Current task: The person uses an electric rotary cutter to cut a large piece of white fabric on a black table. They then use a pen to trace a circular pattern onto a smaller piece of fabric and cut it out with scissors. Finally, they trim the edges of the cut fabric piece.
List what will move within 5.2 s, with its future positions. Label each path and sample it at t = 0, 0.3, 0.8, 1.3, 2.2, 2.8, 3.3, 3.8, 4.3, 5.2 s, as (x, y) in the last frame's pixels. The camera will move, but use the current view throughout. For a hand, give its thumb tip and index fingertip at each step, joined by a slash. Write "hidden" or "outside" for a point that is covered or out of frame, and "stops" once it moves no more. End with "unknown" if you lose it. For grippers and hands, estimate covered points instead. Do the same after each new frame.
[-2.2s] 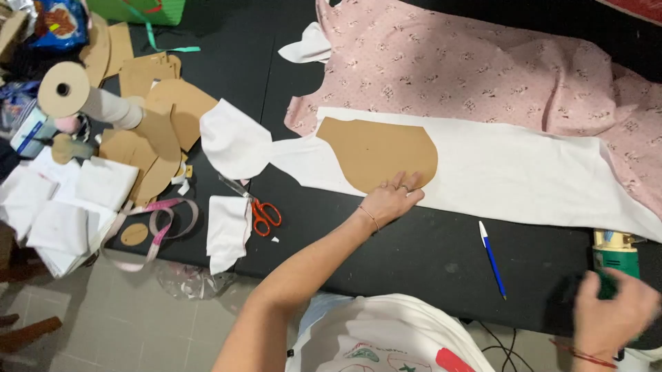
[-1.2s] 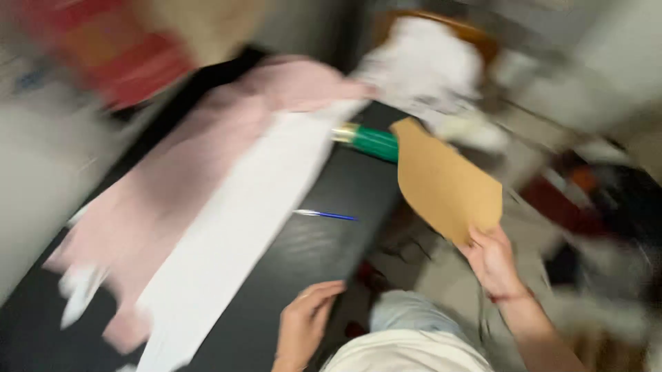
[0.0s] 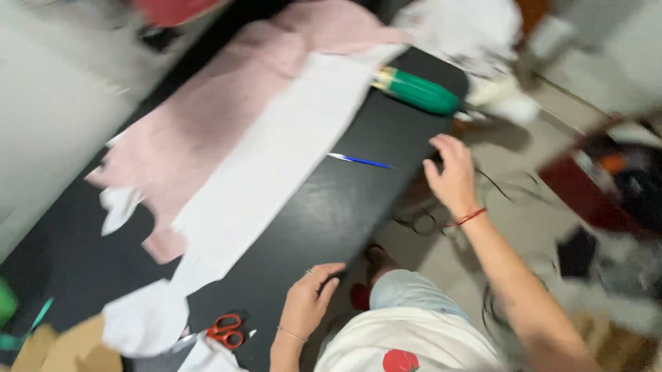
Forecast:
green electric rotary cutter: (416, 90) (391, 89) (431, 123) (352, 217) (333, 185) (322, 148) (296, 127) (286, 96) (263, 105) (221, 139)
long white fabric: (279, 160) (279, 160) (279, 160) (279, 160) (279, 160) (225, 165) (219, 168) (225, 168) (212, 170) (201, 166)
left hand: (333, 279)/(342, 266) (284, 256)/(288, 242) (276, 231)/(282, 219) (257, 211)/(245, 195) (242, 214)/(236, 204) (239, 216)/(236, 208) (237, 218)/(233, 209) (240, 220)/(239, 209) (202, 212)/(205, 206) (162, 234)/(128, 236)
right hand: (429, 162)/(431, 141) (379, 108)/(386, 83) (404, 135)/(419, 110) (289, 227)/(307, 218) (246, 205)/(276, 187) (240, 178)/(256, 157) (225, 163)/(234, 143) (245, 132)/(231, 119) (221, 139)/(206, 133) (175, 178)/(160, 171)

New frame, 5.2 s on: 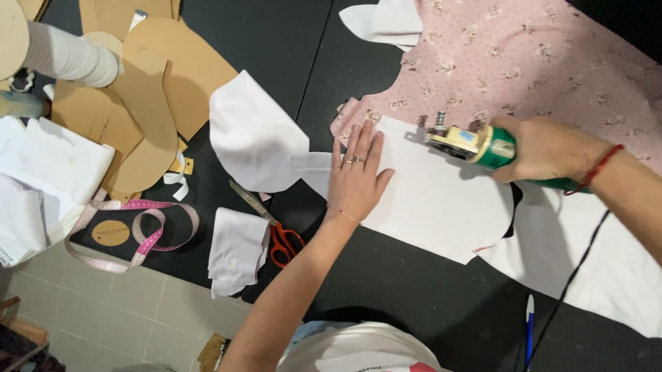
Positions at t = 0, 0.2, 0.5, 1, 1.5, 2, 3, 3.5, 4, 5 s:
green electric rotary cutter: (496, 148) (500, 142) (481, 139) (449, 137) (484, 161) (552, 307) (522, 276) (494, 278) (454, 276) (422, 230)
long white fabric: (538, 227) (544, 219) (542, 220) (551, 231) (552, 240) (582, 239) stops
left hand: (393, 170)/(380, 133) (393, 195)/(393, 162) (393, 201)/(399, 176) (392, 200)/(398, 176) (368, 165)/(373, 147) (373, 211)/(373, 181) (363, 229)/(357, 200) (363, 229)/(358, 200) (373, 249)/(383, 228) (369, 246)/(375, 238)
right hand: (495, 182)/(487, 143) (501, 174)/(488, 136) (486, 171)/(474, 137) (446, 167)/(449, 137) (483, 194)/(480, 152) (548, 339)/(536, 291) (529, 309)/(515, 268) (489, 309)/(488, 265) (440, 303)/(454, 267) (397, 246)/(428, 216)

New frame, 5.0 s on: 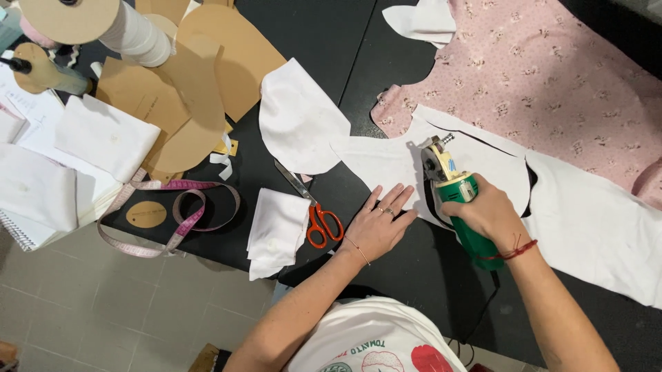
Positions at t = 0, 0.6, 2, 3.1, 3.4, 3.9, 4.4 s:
green electric rotary cutter: (459, 202) (449, 188) (424, 192) (480, 324) (477, 308) (479, 291) (487, 276)
rounded white fabric piece: (491, 176) (491, 176) (491, 176) (446, 252) (413, 234) stops
left hand: (407, 220)/(414, 212) (378, 170)/(379, 158) (341, 133)/(351, 132) (439, 300)/(437, 287) (444, 264)/(443, 256) (450, 267)/(448, 262) (449, 267)/(449, 263)
right hand: (439, 215)/(461, 191) (430, 196)/(455, 169) (400, 166)/(437, 172) (486, 332)/(497, 325) (475, 312)/(496, 302) (471, 294)/(499, 283) (478, 281)/(502, 267)

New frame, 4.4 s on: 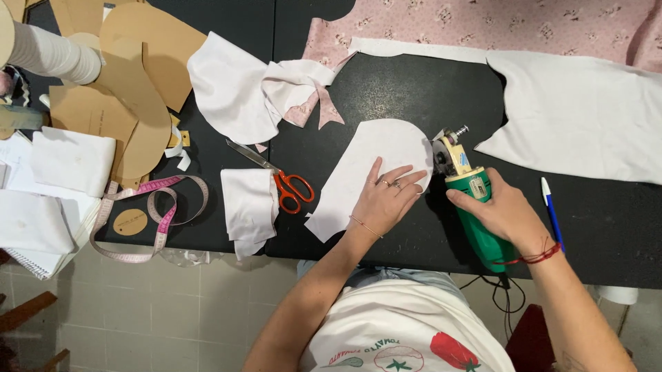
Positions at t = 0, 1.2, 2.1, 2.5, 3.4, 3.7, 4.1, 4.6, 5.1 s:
green electric rotary cutter: (473, 196) (497, 201) (491, 199) stops
rounded white fabric piece: (232, 89) (232, 89) (219, 88) (283, 168) (331, 211) (376, 195) (372, 182) (365, 189) (384, 178)
rounded white fabric piece: (372, 170) (377, 176) (343, 173) (364, 167) (364, 167) (364, 167) (364, 167) (364, 167) (367, 187)
left hand: (420, 193)/(419, 190) (336, 225)/(314, 217) (188, 95)/(184, 105) (163, 163)/(189, 131) (312, 179)/(316, 172) (414, 189)/(439, 182) (314, 205)/(312, 238) (358, 193)/(356, 153) (323, 209)/(324, 172)
right hand: (441, 195)/(476, 178) (473, 213)/(514, 192) (295, 219)/(292, 213) (315, 160)/(270, 165) (359, 257)/(362, 234) (347, 234)/(353, 234) (339, 216)/(348, 233) (394, 181)/(373, 201) (380, 219)/(406, 209)

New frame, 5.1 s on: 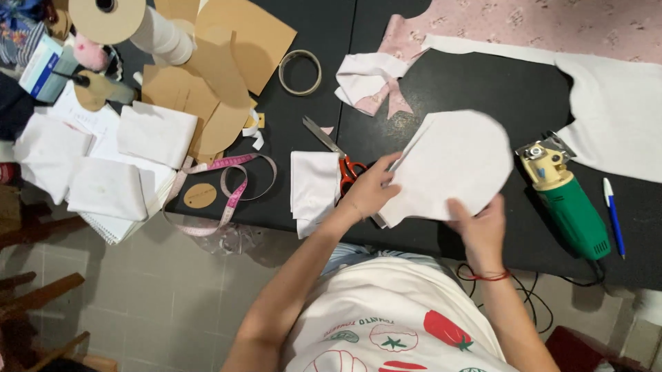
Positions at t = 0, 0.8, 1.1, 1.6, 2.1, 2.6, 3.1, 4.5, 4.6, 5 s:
green electric rotary cutter: (566, 204) (566, 204) (566, 204) (566, 204) (566, 204) (566, 204) (566, 204) (585, 174) (582, 171) (585, 166)
long white fabric: (619, 116) (619, 116) (619, 116) (619, 116) (619, 116) (619, 116) (619, 116) (645, 143) (637, 145) (597, 138)
rounded white fabric piece: (453, 165) (449, 166) (394, 196) (319, 189) (324, 206) (272, 214) (156, 179) (177, 178) stops
rounded white fabric piece: (453, 165) (431, 165) (376, 197) (305, 183) (305, 206) (215, 234) (122, 183) hidden hidden hidden
folded narrow white fabric piece: (314, 191) (313, 189) (305, 179) (304, 140) (320, 190) (257, 207) (135, 171) (157, 176) stops
pink floral fabric: (548, 26) (548, 26) (548, 26) (548, 26) (548, 26) (548, 26) (548, 26) (548, 26) (548, 26) outside
left hand: (397, 189)/(399, 154) (304, 205)/(299, 202) (285, 135)/(292, 120) (290, 98)/(294, 88) (303, 190)/(296, 165) (224, 241)/(221, 219) (89, 207)/(59, 190) (535, 81)/(521, 86) (536, 88)/(524, 95) (466, 167)/(460, 171)
right hand: (452, 202)/(477, 195) (398, 209)/(391, 204) (422, 217)/(414, 207) (327, 110)/(321, 102) (377, 189)/(371, 184) (345, 196)/(342, 185) (354, 203)/(350, 193) (594, 184)/(604, 161) (587, 181)/(611, 157) (578, 181)/(591, 165)

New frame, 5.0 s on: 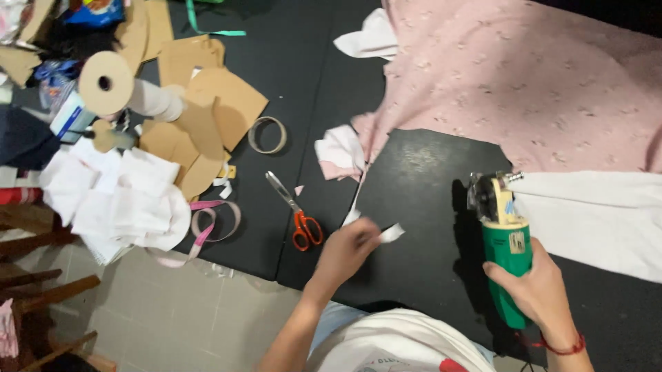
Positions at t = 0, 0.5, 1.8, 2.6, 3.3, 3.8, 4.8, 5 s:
green electric rotary cutter: (507, 246) (424, 263) (490, 279) stops
pink floral fabric: (522, 83) (434, 100) (448, 118) (287, 79) (382, 94) (356, 75) (393, 101) (398, 106)
left hand: (381, 238)/(376, 241) (244, 309)/(247, 313) (318, 224)/(295, 235) (295, 207)/(302, 182) (319, 249)/(318, 222) (265, 160)/(280, 149) (298, 229)/(303, 238) (315, 232)/(316, 242)
right hand: (487, 263)/(508, 247) (417, 283)/(433, 273) (467, 289)/(512, 277) (383, 215)/(400, 208) (372, 231)/(373, 223) (384, 208)/(391, 210) (393, 250)/(395, 233) (384, 248)/(382, 237)

